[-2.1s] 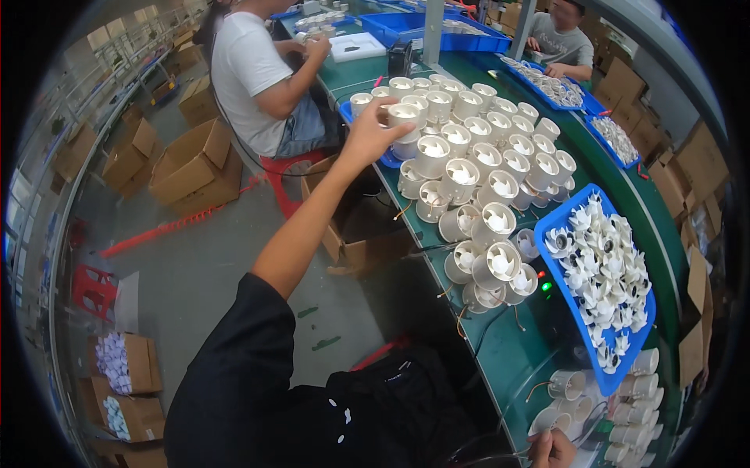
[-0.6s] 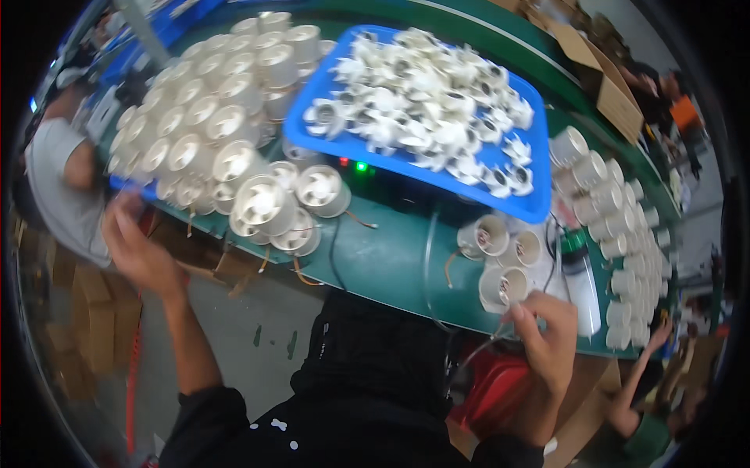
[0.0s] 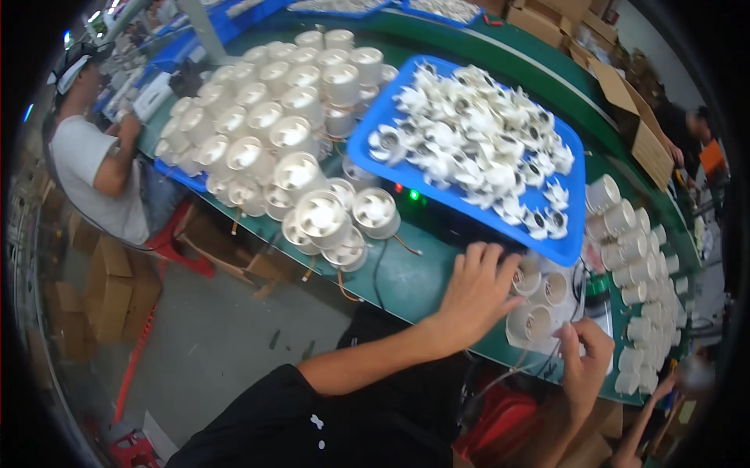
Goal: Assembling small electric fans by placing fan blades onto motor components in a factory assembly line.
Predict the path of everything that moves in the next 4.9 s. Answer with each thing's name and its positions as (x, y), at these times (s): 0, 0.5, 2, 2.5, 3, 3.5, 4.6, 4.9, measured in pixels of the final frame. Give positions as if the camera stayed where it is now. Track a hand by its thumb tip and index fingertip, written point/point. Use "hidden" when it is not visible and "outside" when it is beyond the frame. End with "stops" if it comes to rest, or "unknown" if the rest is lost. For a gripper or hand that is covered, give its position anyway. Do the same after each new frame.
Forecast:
white cylindrical fan housing: (524, 276) (489, 290) (494, 299) (502, 294) (508, 330) (146, 57) (205, 79) (205, 79)
white fan blade: hidden hidden (496, 299) (501, 294) (507, 328) (152, 45) (207, 73) hidden
left hand: (516, 301)/(517, 257) (495, 310)/(484, 258) (495, 319)/(500, 270) (498, 316)/(502, 268) (487, 370)/(496, 290) (170, 49)/(152, 46) (211, 42)/(212, 37) (436, 241)/(436, 236)
right hand: (563, 328)/(562, 337) (553, 230)/(557, 226) (531, 292)/(533, 282) (623, 313)/(607, 331) (603, 344)/(584, 346) (600, 336)/(585, 341) (590, 332)/(571, 354) (578, 344)/(578, 337)

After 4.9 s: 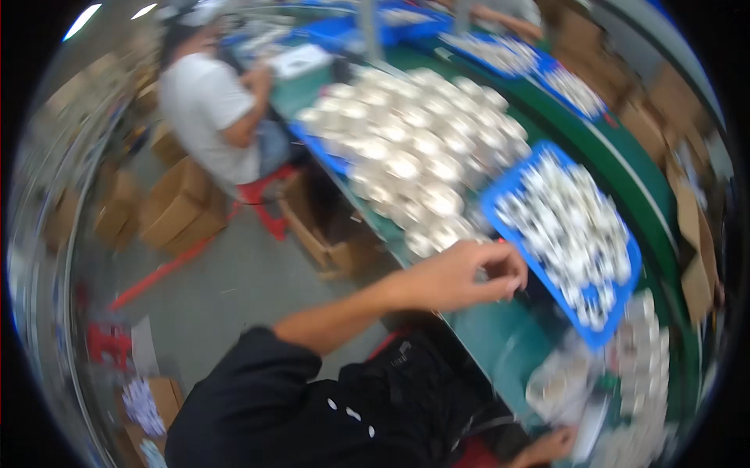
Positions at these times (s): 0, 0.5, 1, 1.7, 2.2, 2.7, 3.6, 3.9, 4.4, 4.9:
white cylindrical fan housing: (548, 392) (548, 392) (525, 360) (536, 363) (537, 363) (536, 364) (530, 368) stops
white fan blade: hidden hidden hidden hidden hidden (605, 261) (538, 367) (529, 367) stops
left hand: (515, 289)/(514, 286) (512, 397)/(541, 362) (517, 380)/(538, 342) (525, 382)/(546, 339) (523, 381)/(545, 337) (524, 383)/(544, 340) (515, 382)/(538, 348) (513, 382)/(537, 348) (512, 382)/(538, 345) (521, 380)/(539, 343)
right hand: (570, 427)/(573, 421) (545, 410)/(563, 402) (596, 307)/(599, 296) (602, 251)/(594, 240) (603, 251)/(591, 241) (606, 272)/(605, 269) (549, 371)/(548, 371) (543, 368)/(544, 369) (566, 372)/(559, 399) (558, 389)/(531, 402)

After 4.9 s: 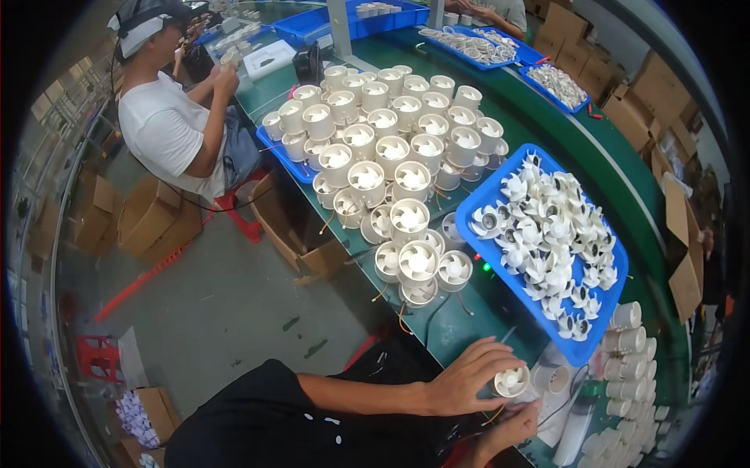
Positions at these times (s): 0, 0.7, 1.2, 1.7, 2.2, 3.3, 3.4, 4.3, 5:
white cylindrical fan housing: (510, 381) (487, 368) (464, 89) (404, 63) (393, 72) hidden hidden hidden hidden
white cylindrical fan housing: (553, 379) (553, 379) (553, 379) (553, 379) (553, 379) (526, 379) (515, 375) (499, 371) (505, 379)
white fan blade: (511, 380) (489, 367) (464, 76) hidden hidden hidden hidden hidden hidden
white fan blade: hidden hidden hidden hidden hidden (606, 278) (606, 278) (614, 281) (503, 380)
thin gray test cable: (480, 428) (459, 433) (464, 433) hidden hidden hidden hidden (475, 432) (475, 432)
left hand: (501, 396)/(520, 360) (474, 389)/(501, 353) (479, 100)/(479, 66) (415, 67)/(409, 49) (407, 73)/(404, 63) (489, 390)/(514, 355) (489, 391)/(513, 356) (485, 388)/(507, 352) (487, 393)/(514, 362)
right hand: (541, 401)/(513, 413) (530, 382)/(503, 395) (528, 383)/(500, 396) (518, 391)/(497, 402) (516, 390)/(496, 402) (511, 394)/(520, 387) (504, 395)/(513, 388) (606, 301)/(612, 302) (514, 387)/(516, 386)

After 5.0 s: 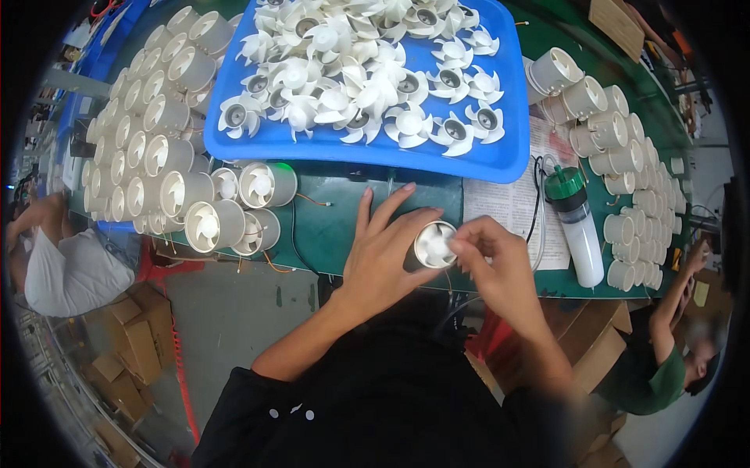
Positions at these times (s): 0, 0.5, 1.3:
white cylindrical fan housing: (435, 246) (436, 242) (438, 230)
white fan blade: (437, 243) (438, 240) (443, 223)
left hand: (435, 263)/(436, 215) (435, 262)/(438, 211) (450, 249)/(435, 196)
right hand: (454, 246)/(459, 241) (452, 253)/(470, 265) (494, 217)/(494, 205)

